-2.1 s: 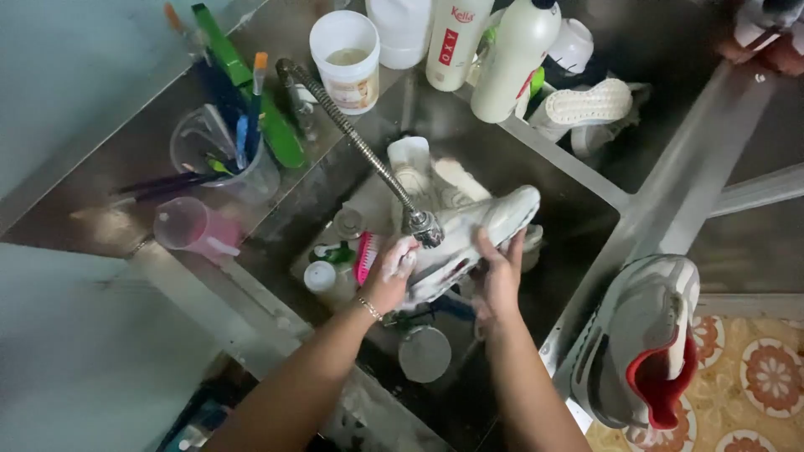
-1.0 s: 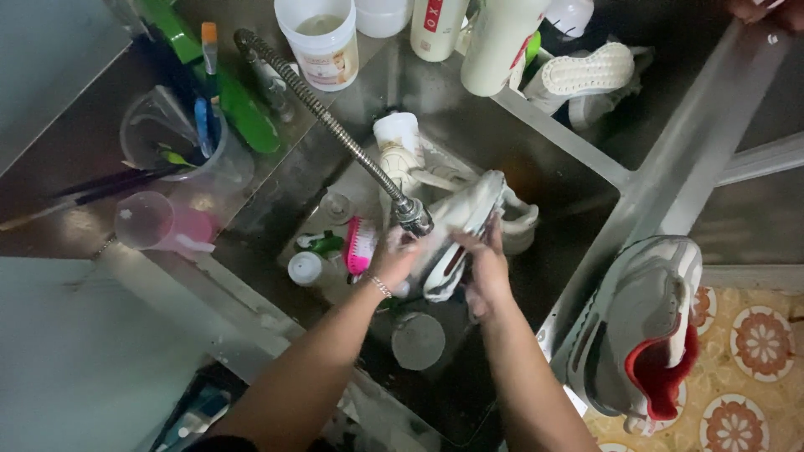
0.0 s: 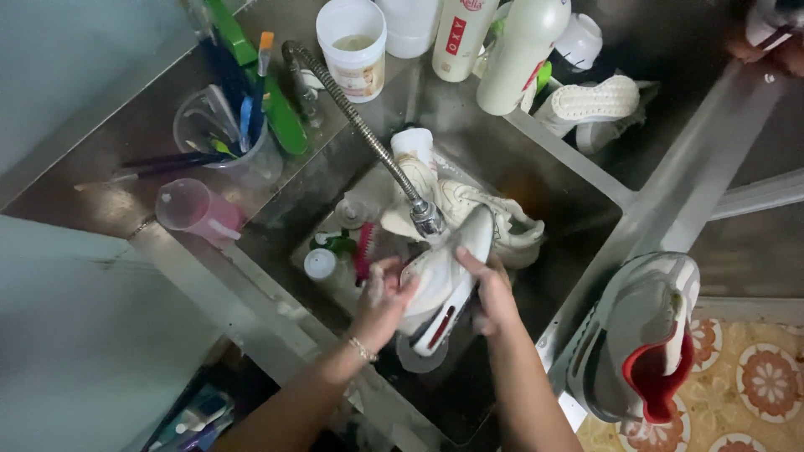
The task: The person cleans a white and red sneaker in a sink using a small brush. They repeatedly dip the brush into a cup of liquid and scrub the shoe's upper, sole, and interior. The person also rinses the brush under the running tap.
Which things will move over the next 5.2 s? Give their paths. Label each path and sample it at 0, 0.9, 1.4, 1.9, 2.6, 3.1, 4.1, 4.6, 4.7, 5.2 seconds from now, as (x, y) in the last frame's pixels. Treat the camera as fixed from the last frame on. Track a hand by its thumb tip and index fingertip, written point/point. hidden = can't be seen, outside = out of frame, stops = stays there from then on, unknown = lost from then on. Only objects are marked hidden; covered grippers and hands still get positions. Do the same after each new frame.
white and grey sneaker with red lining: (442, 282) (506, 274) (506, 274) (512, 284) (453, 321) (412, 352) (414, 361) (412, 356) (410, 350) (331, 381)
left hand: (417, 276)/(402, 264) (382, 148)/(384, 129) (352, 134)/(362, 80) (407, 305)/(398, 289) (439, 353)/(428, 322) (385, 354)/(393, 352) (398, 388)/(390, 397) (393, 396)/(380, 351) (401, 399)/(377, 346) (236, 336)/(272, 312)
right hand: (459, 252)/(474, 244) (492, 279)/(552, 245) (499, 270)/(556, 238) (558, 285)/(555, 265) (519, 298)/(505, 274) (430, 375)/(425, 358) (418, 415)/(424, 404) (424, 388)/(431, 386) (422, 382)/(427, 376) (350, 365)/(339, 368)

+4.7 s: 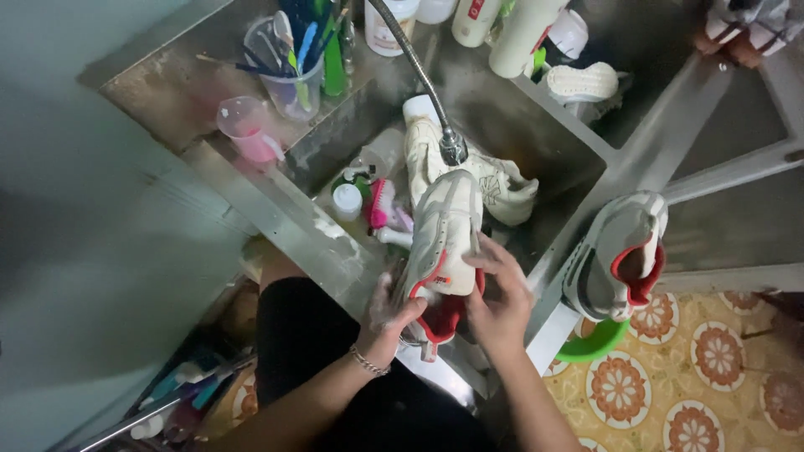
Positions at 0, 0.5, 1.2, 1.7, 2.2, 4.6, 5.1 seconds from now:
white and grey sneaker with red lining: (443, 255) (380, 279) (301, 273) (289, 273) (343, 249) hidden hidden
thin blue paintbrush: (420, 256) (420, 256) (420, 256) (420, 256) hidden (286, 129) (465, 210)
clear measuring cup with pink liquid: (249, 129) (249, 129) (249, 129) (249, 129) (249, 129) (259, 134) (422, 186)
left hand: (432, 300)/(405, 266) (286, 244)/(311, 233) (257, 320)/(263, 307) (253, 279)/(300, 282) (322, 295)/(314, 265) unknown
right hand: (460, 270)/(466, 262) (399, 256)/(390, 257) (459, 164)/(458, 167) (449, 239)/(448, 240) (393, 241)/(389, 238) (285, 153)/(305, 154) (445, 214)/(447, 213)

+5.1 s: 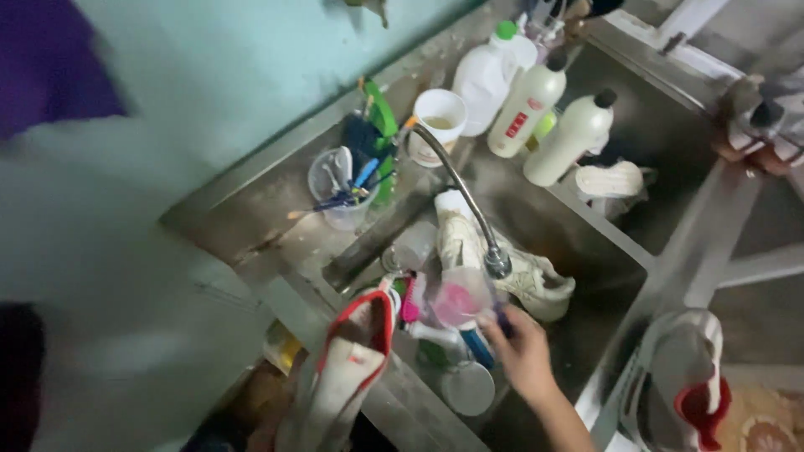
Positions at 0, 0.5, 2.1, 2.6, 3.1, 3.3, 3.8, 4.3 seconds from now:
thin blue paintbrush: (500, 314) (571, 337) hidden hidden (613, 295) (593, 235) (457, 137) (463, 145)
clear measuring cup with pink liquid: (461, 298) (527, 344) hidden hidden (565, 299) (556, 229) (433, 149) (415, 149)
white plastic cup with label: (436, 126) (436, 126) (429, 114) (495, 133) (441, 255) (335, 293) (275, 243) (300, 229)
right hand: (482, 321)/(483, 318) (541, 368)/(537, 371) unknown

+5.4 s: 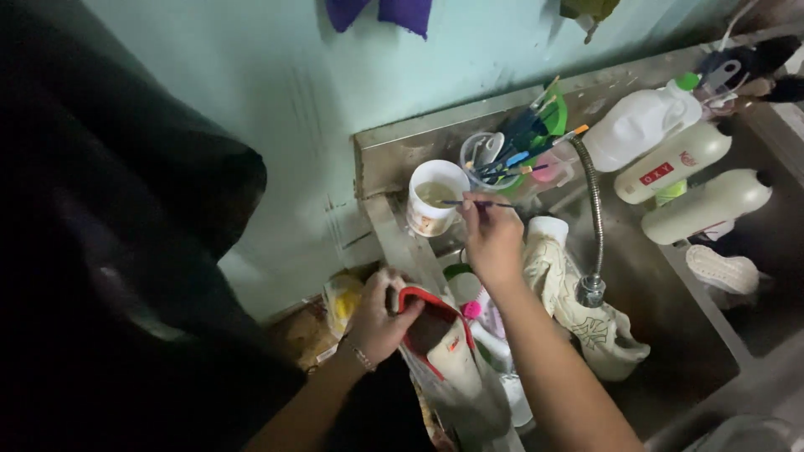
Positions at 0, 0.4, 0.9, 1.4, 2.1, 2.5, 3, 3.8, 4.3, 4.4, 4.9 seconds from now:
white and grey sneaker with red lining: (446, 358) (440, 347) (434, 345) (439, 344) (438, 344) (438, 345) (444, 348) (443, 351) (442, 348) (438, 345) (434, 343)
thin blue paintbrush: (487, 205) (499, 209) (524, 226) (549, 351) (543, 374) (537, 383) (574, 390) (506, 210) (552, 363) (547, 374) (544, 382)
left hand: (420, 302)/(404, 291) (401, 333)/(378, 312) (401, 338)/(362, 298) (442, 360)/(426, 329) (434, 356)/(426, 328) (435, 357)/(426, 327) (438, 358)/(431, 324) (431, 367)/(420, 361) (427, 363)/(417, 358) stops
right hand: (471, 203)/(462, 211) (497, 205)/(494, 204) (542, 233)/(544, 232) (555, 351)/(558, 357) (536, 370)/(548, 375) (528, 376)/(540, 383) (548, 364)/(563, 378) (492, 203)/(498, 206) (540, 353)/(549, 364) (535, 365)/(548, 372) (529, 374)/(541, 381)

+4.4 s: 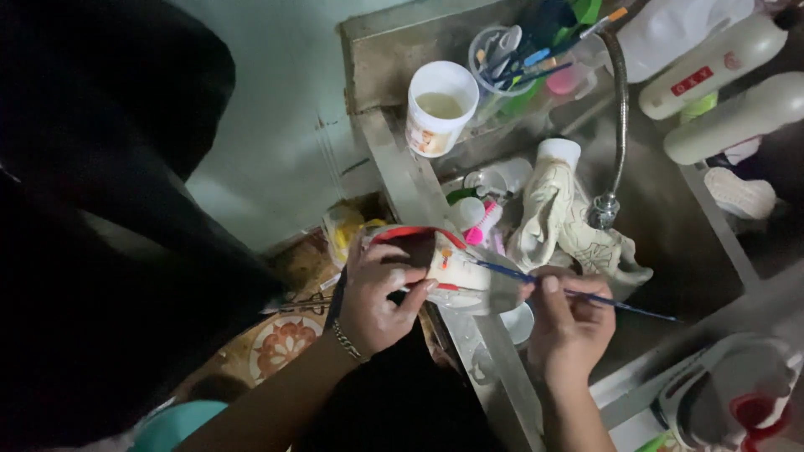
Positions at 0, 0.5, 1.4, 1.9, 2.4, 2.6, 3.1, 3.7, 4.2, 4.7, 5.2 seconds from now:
thin blue paintbrush: (562, 290) (557, 298) (610, 248) (490, 120) (546, 139) (591, 183) (604, 341) (611, 356) (621, 366) (632, 371) (601, 352)
left hand: (433, 281)/(426, 275) (432, 280)/(424, 278) (441, 295)/(396, 242) (418, 309)/(392, 220) (420, 307)/(398, 230) (419, 301)/(399, 236) (408, 293)/(395, 228) stops
right hand: (549, 281)/(562, 288) (542, 290)/(555, 297) (601, 242)/(613, 249) (468, 117)/(466, 116) (537, 130)/(544, 135) (594, 182)/(600, 189) (602, 330)/(619, 342) (595, 340)/(614, 354) (589, 336)/(606, 356) (599, 346)/(615, 368) (578, 334)/(593, 352)

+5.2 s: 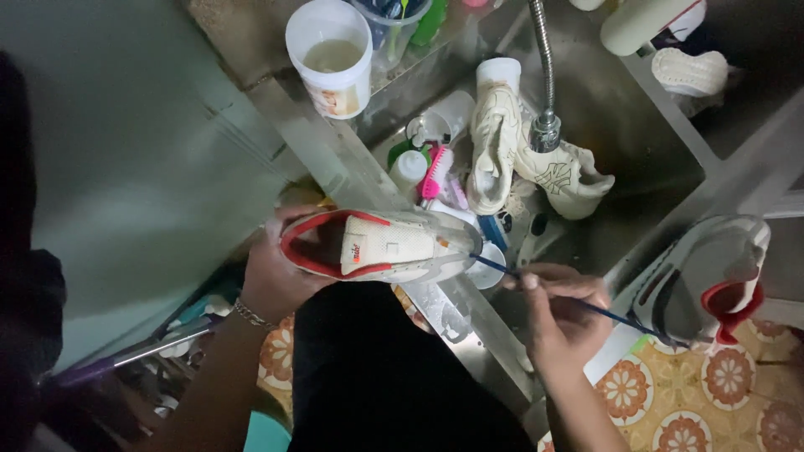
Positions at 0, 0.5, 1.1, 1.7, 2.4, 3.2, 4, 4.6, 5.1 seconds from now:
white and grey sneaker with red lining: (379, 246) (379, 244) (389, 242) (390, 238) (385, 235) stops
thin blue paintbrush: (553, 291) (562, 287) (424, 66) (430, 70) (555, 287) (577, 304) (471, 285) (481, 317) (473, 296)
left hand: (353, 279)/(317, 211) (351, 279)/(315, 210) (368, 272)/(328, 204) (364, 270)/(326, 203) (359, 268)/(320, 206) (358, 268)/(318, 204) (360, 260)/(328, 225) (367, 259)/(328, 227) (366, 266)/(329, 227)
right hand: (528, 278)/(545, 293) (531, 274)/(548, 286) (400, 59)/(413, 67) (428, 61)/(441, 66) (551, 277)/(566, 285) (560, 289)/(576, 301) (485, 254)/(482, 219) (489, 276)/(482, 238) (472, 280)/(457, 245)

